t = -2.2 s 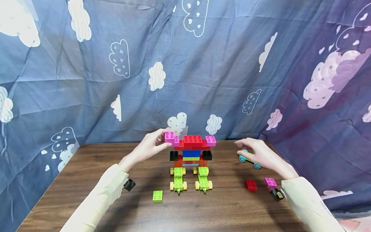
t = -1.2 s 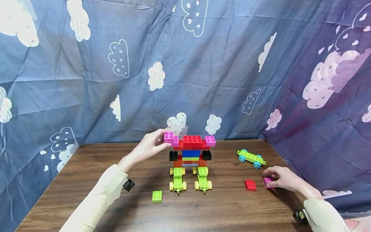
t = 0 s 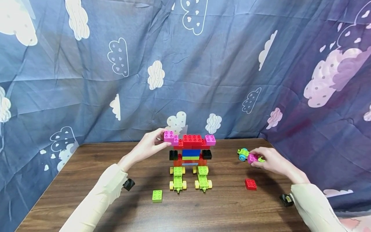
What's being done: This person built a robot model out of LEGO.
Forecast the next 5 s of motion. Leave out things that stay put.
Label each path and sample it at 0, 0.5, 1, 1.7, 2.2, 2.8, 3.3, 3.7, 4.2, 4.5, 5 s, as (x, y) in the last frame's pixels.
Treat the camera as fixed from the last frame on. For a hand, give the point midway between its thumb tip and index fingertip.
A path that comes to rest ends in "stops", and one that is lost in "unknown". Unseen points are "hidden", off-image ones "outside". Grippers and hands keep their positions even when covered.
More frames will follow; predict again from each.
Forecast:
pink square LEGO brick: (253, 159) (236, 141) (225, 135) (216, 134) stops
left hand: (176, 139) (176, 139) (176, 139) (176, 139) (178, 137) (207, 132) (214, 140) stops
right hand: (257, 160) (239, 143) (228, 136) (221, 137) stops

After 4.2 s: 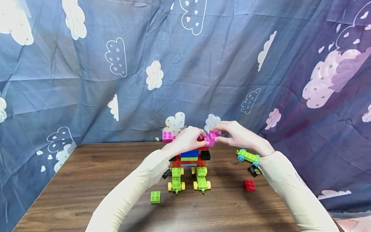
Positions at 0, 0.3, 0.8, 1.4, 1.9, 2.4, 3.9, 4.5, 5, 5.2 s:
left hand: (213, 141) (213, 142) (213, 141) (213, 141) (213, 141) (213, 141) (175, 136) (173, 139) stops
right hand: (218, 137) (218, 137) (218, 137) (218, 137) (218, 137) (219, 137) (219, 137) (220, 138) (230, 142) (236, 147)

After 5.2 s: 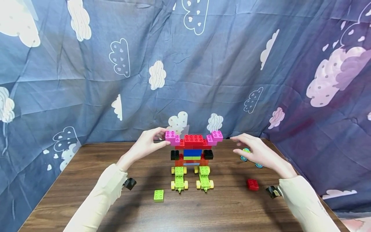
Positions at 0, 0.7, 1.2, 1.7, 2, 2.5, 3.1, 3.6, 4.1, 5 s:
red square LEGO brick: (253, 184) (253, 184) (253, 184) (251, 178) (249, 167) (242, 145) (231, 131) (216, 128) (203, 132) (194, 133)
right hand: (238, 146) (254, 176) (256, 185) (255, 179) (253, 168) (247, 146) (236, 131) (222, 129) (208, 134) (200, 135)

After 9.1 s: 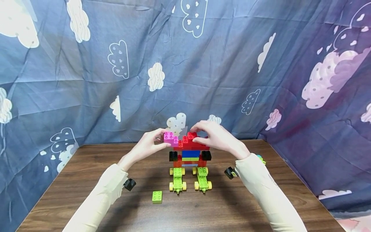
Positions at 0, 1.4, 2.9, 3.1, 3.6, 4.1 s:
lime green square LEGO brick: (157, 197) (157, 197) (160, 205) (161, 206) (168, 195) (180, 176)
right hand: (198, 137) (169, 199) (166, 207) (166, 207) (174, 196) (185, 177)

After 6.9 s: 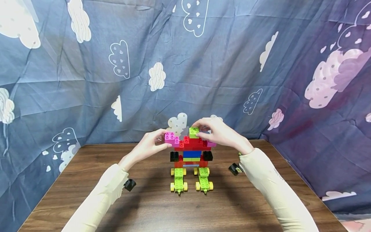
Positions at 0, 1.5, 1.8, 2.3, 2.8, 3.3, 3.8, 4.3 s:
right hand: (201, 133) (200, 134) (200, 134) (202, 133) (220, 125) (244, 134) (254, 151) (258, 159)

